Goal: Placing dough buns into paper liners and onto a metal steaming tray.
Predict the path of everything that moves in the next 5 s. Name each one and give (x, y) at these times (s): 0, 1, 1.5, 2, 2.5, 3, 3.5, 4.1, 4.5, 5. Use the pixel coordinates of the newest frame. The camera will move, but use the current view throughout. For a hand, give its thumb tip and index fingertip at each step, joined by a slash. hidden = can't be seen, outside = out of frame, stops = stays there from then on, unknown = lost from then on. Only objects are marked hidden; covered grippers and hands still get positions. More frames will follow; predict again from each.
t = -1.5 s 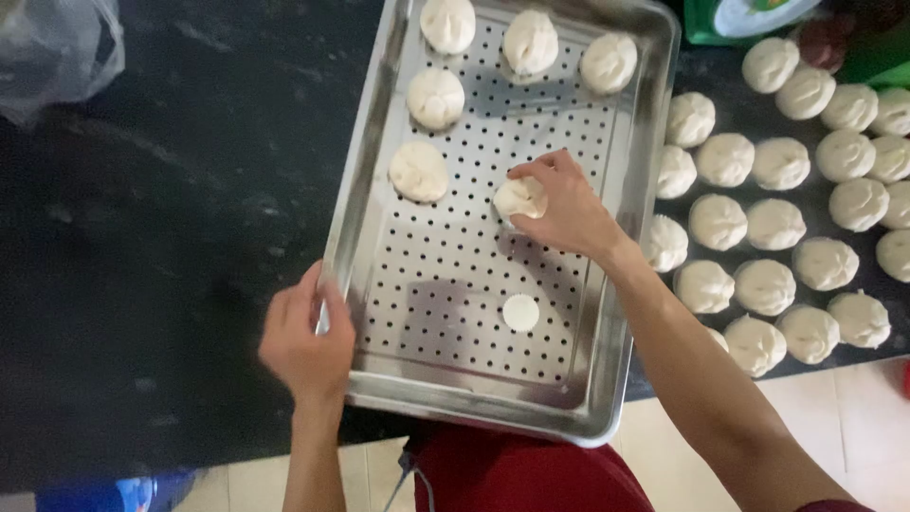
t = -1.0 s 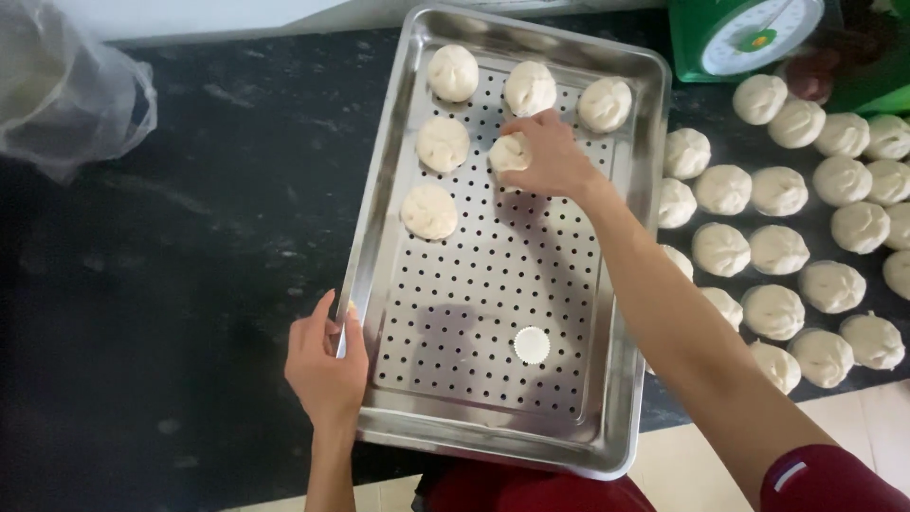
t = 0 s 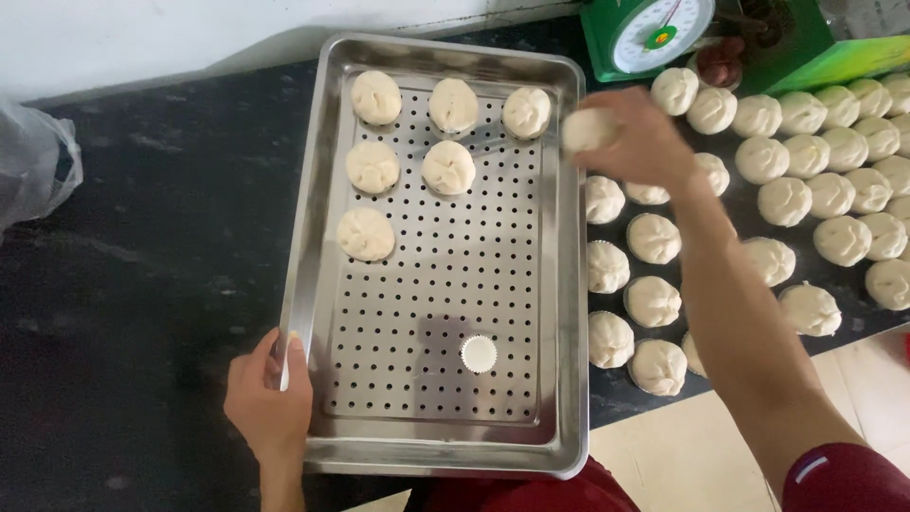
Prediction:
white dough bun: (587, 131) (511, 166) stops
white dough bun: (646, 191) (646, 191) (646, 191) (644, 172) (450, 234) (427, 243) stops
white dough bun: (601, 199) (601, 199) (601, 199) (601, 199) (601, 199) (601, 199) (601, 199) (585, 186) (543, 223) (503, 242)
left hand: (295, 347)/(276, 337) (295, 346)/(272, 332) (294, 343)/(273, 330) (288, 335)/(262, 324) (296, 332)/(274, 321) (391, 259)/(339, 202) (386, 256)/(360, 205) (279, 269)/(242, 252) (284, 268)/(263, 255) (289, 268)/(266, 256)
right hand: (576, 161)/(587, 107) (440, 205)/(429, 134) (519, 201)/(524, 132) (627, 193)/(642, 149) (451, 260)/(440, 216) (426, 281)/(418, 207) (427, 277)/(431, 204) (571, 211)/(577, 169) (536, 247)/(541, 186) (519, 258)/(528, 188)

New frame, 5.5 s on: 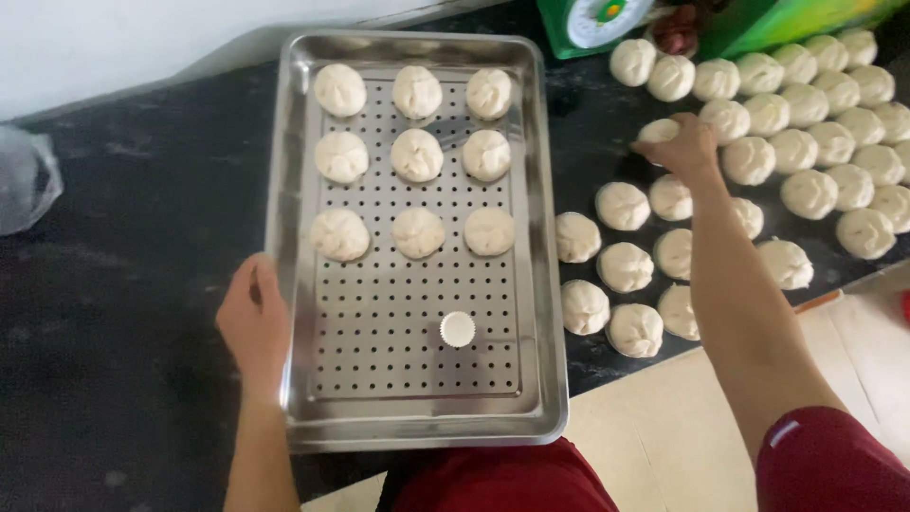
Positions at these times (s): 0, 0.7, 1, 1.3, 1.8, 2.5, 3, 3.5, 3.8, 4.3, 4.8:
small white paper liner: (456, 329) (456, 329) (456, 329) (456, 329) (456, 329) (456, 329) (456, 329) (456, 329) (456, 329) (451, 327) (454, 382)
white dough bun: (658, 137) (324, 301) (315, 309) (317, 305) (317, 305) (317, 305) (317, 305) (333, 293) stops
white dough bun: (576, 236) (576, 236) (576, 236) (574, 234) (571, 232) (399, 336) (332, 364) stops
white dough bun: (584, 307) (584, 307) (584, 307) (584, 307) (584, 307) (584, 307) (584, 307) (577, 297) (579, 295) (457, 282) (412, 299)
left hand: (263, 265)/(263, 258) (234, 261)/(263, 256) (236, 266)/(257, 256) (232, 264)/(265, 260) (229, 263)/(261, 261) (248, 247)/(278, 244) (250, 249)/(278, 248) (350, 330)/(332, 272) (352, 329)/(328, 270) (456, 337)/(446, 320) (451, 376)/(443, 369)
right hand: (636, 147)/(677, 114) (333, 326)/(319, 274) (320, 351)/(306, 280) (511, 227)/(516, 191) (557, 262)/(558, 200) (384, 384)/(370, 325) (321, 410)/(295, 354) (567, 316)/(577, 263) (566, 318)/(577, 270) (448, 316)/(448, 257) (406, 339)/(405, 273)

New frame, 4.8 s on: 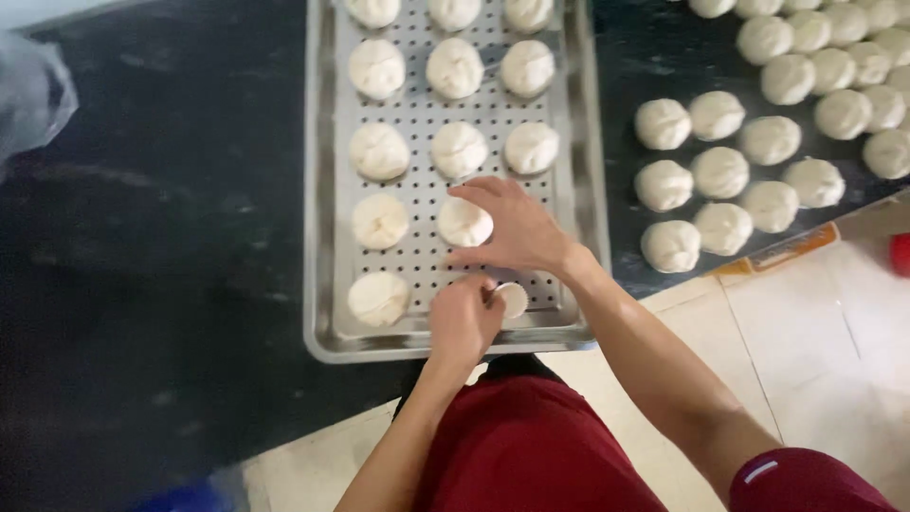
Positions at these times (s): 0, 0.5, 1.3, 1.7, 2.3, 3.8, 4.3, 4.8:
small white paper liner: (510, 300) (511, 292) (350, 276) (325, 262) (332, 258) (340, 255) (337, 254) (329, 255)
white dough bun: (530, 148) (530, 148) (530, 148) (530, 148) (530, 148) (530, 148) (530, 148) (530, 130)
white dough bun: (664, 185) (663, 179) (466, 282) stops
white dough bun: (670, 245) (670, 245) (670, 245) (679, 233) (628, 209) (541, 207) stops
white dough bun: (722, 228) (722, 228) (722, 228) (722, 228) (722, 228) (565, 269) (544, 274) (544, 274)
left hand: (502, 299)/(492, 293) (504, 288)/(494, 291) (343, 281)/(338, 272) (317, 266)/(308, 260) (321, 264)/(312, 258) (328, 258)/(319, 254) (327, 259)/(320, 253) (321, 258)/(316, 253)
right hand: (462, 259)/(459, 192) (642, 197)/(676, 153) (458, 315)/(450, 261) (608, 238)/(629, 206) (611, 227)/(637, 179) (547, 300)/(547, 252) (532, 189)/(551, 141) (513, 171)/(543, 99)

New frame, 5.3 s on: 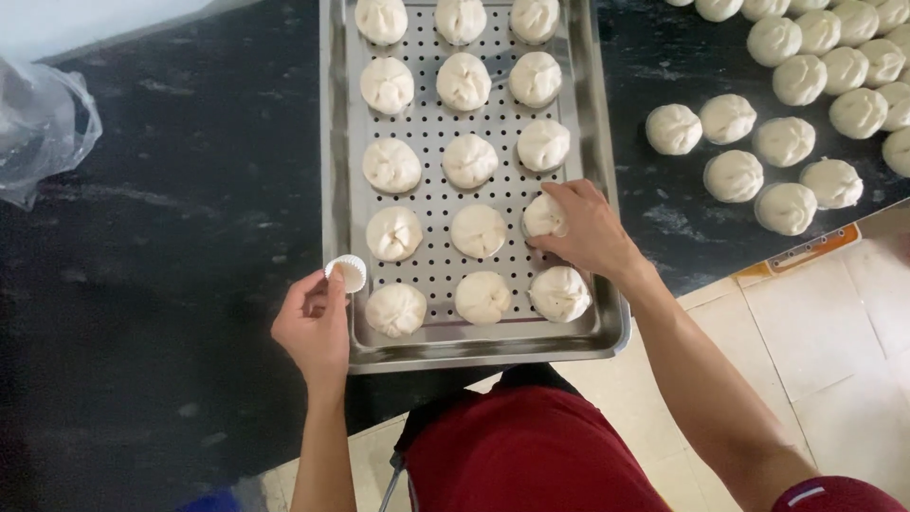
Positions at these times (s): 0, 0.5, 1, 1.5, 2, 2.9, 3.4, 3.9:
small white paper liner: (346, 273) (348, 273) (350, 271) (348, 271) (348, 272) (353, 270) (269, 344) (258, 358)
left hand: (337, 273)/(332, 270) (341, 274)/(336, 270) (342, 275)/(336, 269) (340, 274)/(334, 268) (339, 273)/(336, 269) (345, 276)/(337, 267) (260, 352)/(247, 346) (349, 295)/(329, 312)
right hand: (533, 246)/(549, 187) (492, 293)/(499, 240) (478, 324)/(467, 265) (468, 261)/(467, 203) (455, 191)/(469, 127) (548, 326)/(560, 258) (613, 240)/(633, 220) (603, 234)/(619, 231)

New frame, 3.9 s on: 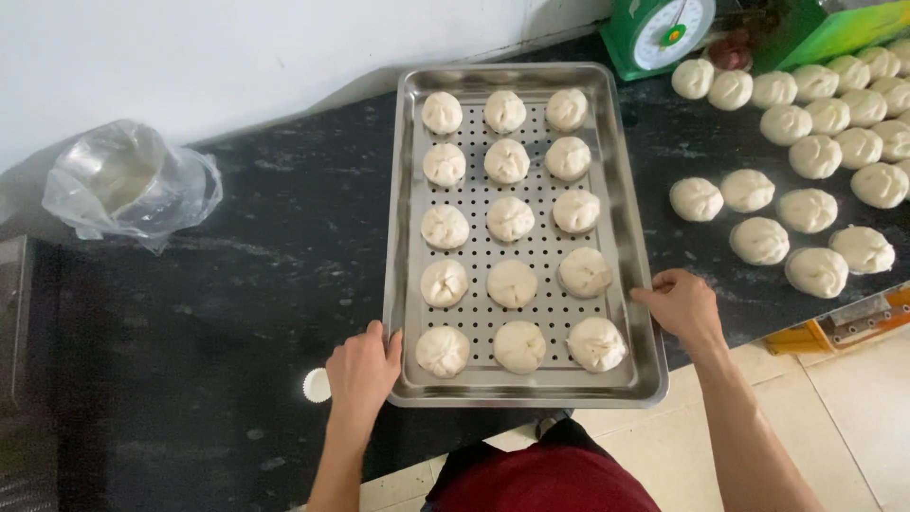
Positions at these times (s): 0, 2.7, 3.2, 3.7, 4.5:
perforated metal steaming tray: (515, 232) outside outside outside hidden
right hand: (636, 293)/(653, 291) outside outside outside unknown

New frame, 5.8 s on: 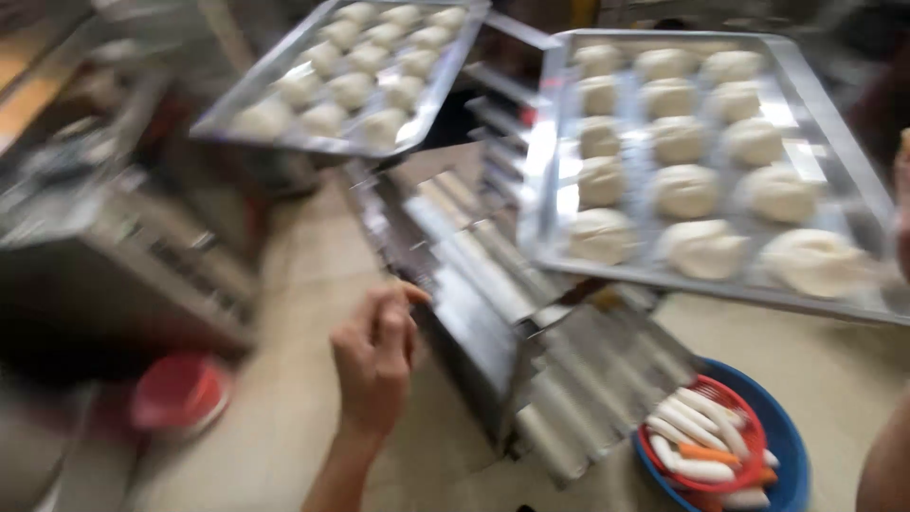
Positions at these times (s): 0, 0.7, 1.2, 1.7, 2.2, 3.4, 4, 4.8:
left hand: (398, 297)/(421, 312) outside unknown
right hand: (825, 170)/(829, 166) outside unknown

